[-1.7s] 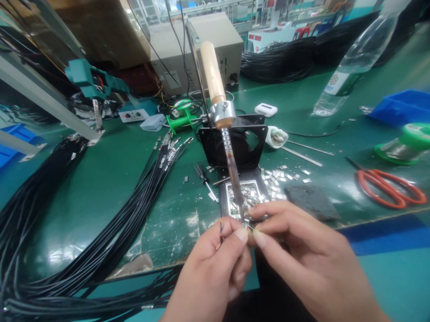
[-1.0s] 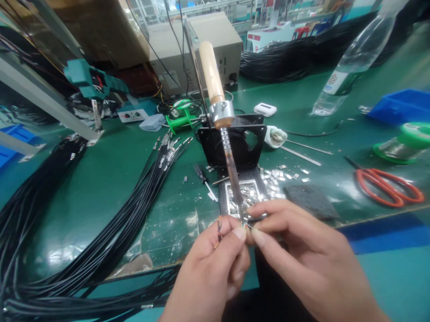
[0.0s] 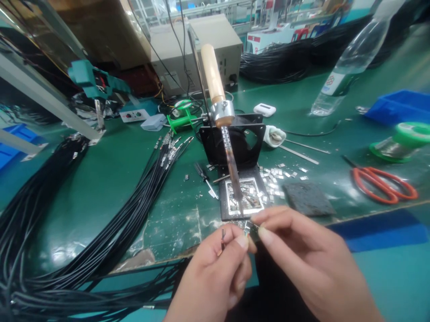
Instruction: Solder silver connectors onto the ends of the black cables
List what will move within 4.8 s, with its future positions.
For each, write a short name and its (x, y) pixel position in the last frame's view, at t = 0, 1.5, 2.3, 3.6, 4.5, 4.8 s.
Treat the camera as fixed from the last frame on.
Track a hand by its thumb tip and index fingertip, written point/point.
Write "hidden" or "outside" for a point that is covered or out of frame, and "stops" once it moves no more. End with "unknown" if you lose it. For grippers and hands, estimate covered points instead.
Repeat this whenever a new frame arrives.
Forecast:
black cable with stripped end: (223, 241) (214, 231) (213, 224) stops
small silver connector: (249, 228) (245, 224) (244, 216) stops
left hand: (245, 232)/(246, 254) (246, 224)/(238, 241) (245, 220)/(236, 239) stops
right hand: (264, 228)/(264, 241) (246, 210)/(253, 234) (246, 204)/(253, 229) stops

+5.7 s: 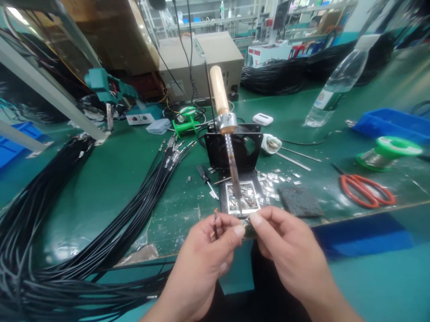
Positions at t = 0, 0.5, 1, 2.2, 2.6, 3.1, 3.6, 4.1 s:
black cable with stripped end: (216, 226) (213, 219) (215, 217) (219, 219) stops
small silver connector: (246, 223) (245, 223) (246, 218) (242, 215) stops
left hand: (249, 223)/(240, 232) (245, 219)/(236, 228) (244, 216)/(236, 227) stops
right hand: (249, 212)/(252, 232) (267, 225)/(262, 216) (254, 218)/(254, 223) (250, 218)/(246, 222) (250, 218)/(246, 221) (251, 219)/(249, 223) (250, 219)/(248, 222) (253, 213)/(250, 218)

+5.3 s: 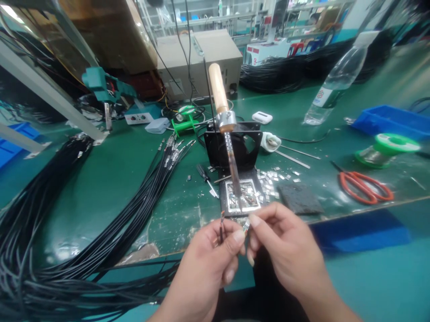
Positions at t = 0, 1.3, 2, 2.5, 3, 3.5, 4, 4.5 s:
black cable with stripped end: (222, 231) (222, 260) (220, 252) (220, 228) (220, 219) stops
small silver connector: (246, 224) (253, 253) (249, 245) (244, 221) (242, 215) stops
left hand: (249, 227)/(241, 243) (250, 263)/(244, 261) (245, 248)/(239, 256) (240, 222)/(238, 231) (239, 216)/(236, 222) stops
right hand: (248, 216)/(254, 229) (255, 243)/(259, 252) (251, 232)/(257, 242) (248, 212)/(252, 220) (247, 206)/(253, 215) (247, 204)/(253, 213) stops

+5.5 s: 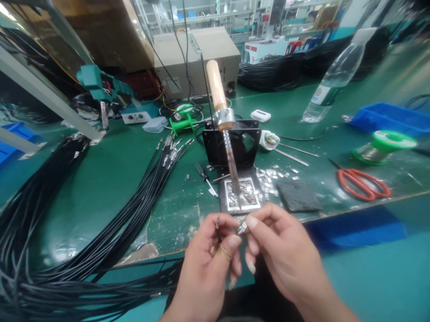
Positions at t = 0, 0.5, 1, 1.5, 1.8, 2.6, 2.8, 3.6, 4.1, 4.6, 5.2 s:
black cable with stripped end: (218, 233) (223, 251) (227, 256) (225, 239) (222, 227) (220, 218) (220, 217) (220, 221) (222, 243) (223, 251) (221, 241)
small silver connector: (243, 227) (249, 235) (251, 241) (248, 232) (244, 219) (244, 214) (243, 213) (243, 215) (247, 230) (251, 237) (250, 239)
left hand: (238, 227)/(237, 229) (245, 245)/(248, 247) (249, 253)/(249, 256) (245, 236)/(238, 244) (243, 223)/(240, 239) (241, 212)/(239, 228) (241, 214)/(239, 228) (242, 215)/(240, 229) (244, 236)/(247, 234) (244, 245)/(244, 254) (242, 236)/(237, 246)
right hand: (245, 215)/(252, 229) (250, 225)/(257, 240) (251, 233)/(257, 244) (251, 222)/(257, 233) (246, 208)/(253, 219) (246, 203)/(251, 212) (245, 201)/(250, 210) (247, 204)/(253, 213) (251, 220)/(256, 233) (255, 226)/(259, 237) (255, 238)/(259, 244)

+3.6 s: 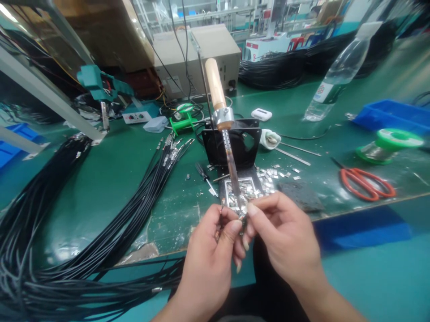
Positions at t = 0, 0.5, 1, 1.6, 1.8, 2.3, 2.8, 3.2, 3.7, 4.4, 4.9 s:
black cable with stripped end: (220, 221) (221, 244) (223, 252) (221, 241) (220, 227) (219, 214) (220, 210) (220, 210) stops
small silver connector: (243, 216) (248, 231) (251, 238) (250, 240) (247, 230) (241, 217) (241, 215) (241, 214) (241, 214) stops
left hand: (242, 215)/(240, 230) (244, 237)/(247, 235) (244, 246)/(244, 254) (242, 236)/(237, 246) (240, 223)/(237, 233) (237, 210)/(238, 221) (238, 206)/(237, 216) (238, 206)/(237, 216) (238, 206)/(238, 216) (239, 206)/(238, 217) (239, 208)/(238, 221)
right hand: (247, 204)/(253, 214) (251, 221)/(257, 234) (255, 226)/(260, 238) (255, 240)/(260, 245) (251, 229)/(256, 238) (240, 217)/(244, 233) (240, 216)/(242, 231) (240, 216)/(242, 233) stops

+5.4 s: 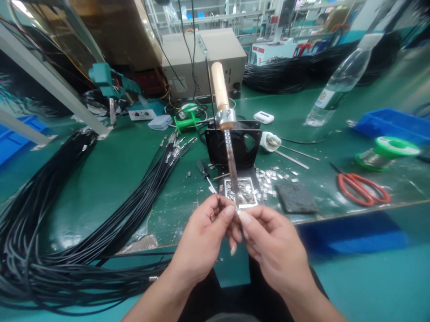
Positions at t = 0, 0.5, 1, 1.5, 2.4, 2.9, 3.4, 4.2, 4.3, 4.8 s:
black cable with stripped end: (218, 207) (219, 207) (219, 206) (218, 207) (219, 224) (223, 243) (217, 267) (219, 276) (220, 279) (231, 318)
small silver connector: (239, 211) (239, 211) (239, 212) (239, 212) (244, 228) (249, 248) (251, 250) (257, 264) (259, 270) outside
left hand: (236, 204)/(235, 215) (236, 203)/(234, 213) (236, 203)/(234, 212) (236, 204)/(235, 214) (239, 222)/(236, 233) (244, 252)/(243, 258) (248, 258)/(245, 269) (248, 270)/(251, 281) (251, 277)/(254, 287) outside
right hand: (240, 212)/(238, 227) (240, 213)/(239, 227) (240, 213)/(239, 229) (240, 212)/(239, 228) (248, 227)/(249, 240) (255, 237)/(254, 252) (256, 270)/(254, 263) (264, 272)/(259, 278) (270, 277)/(266, 287) outside

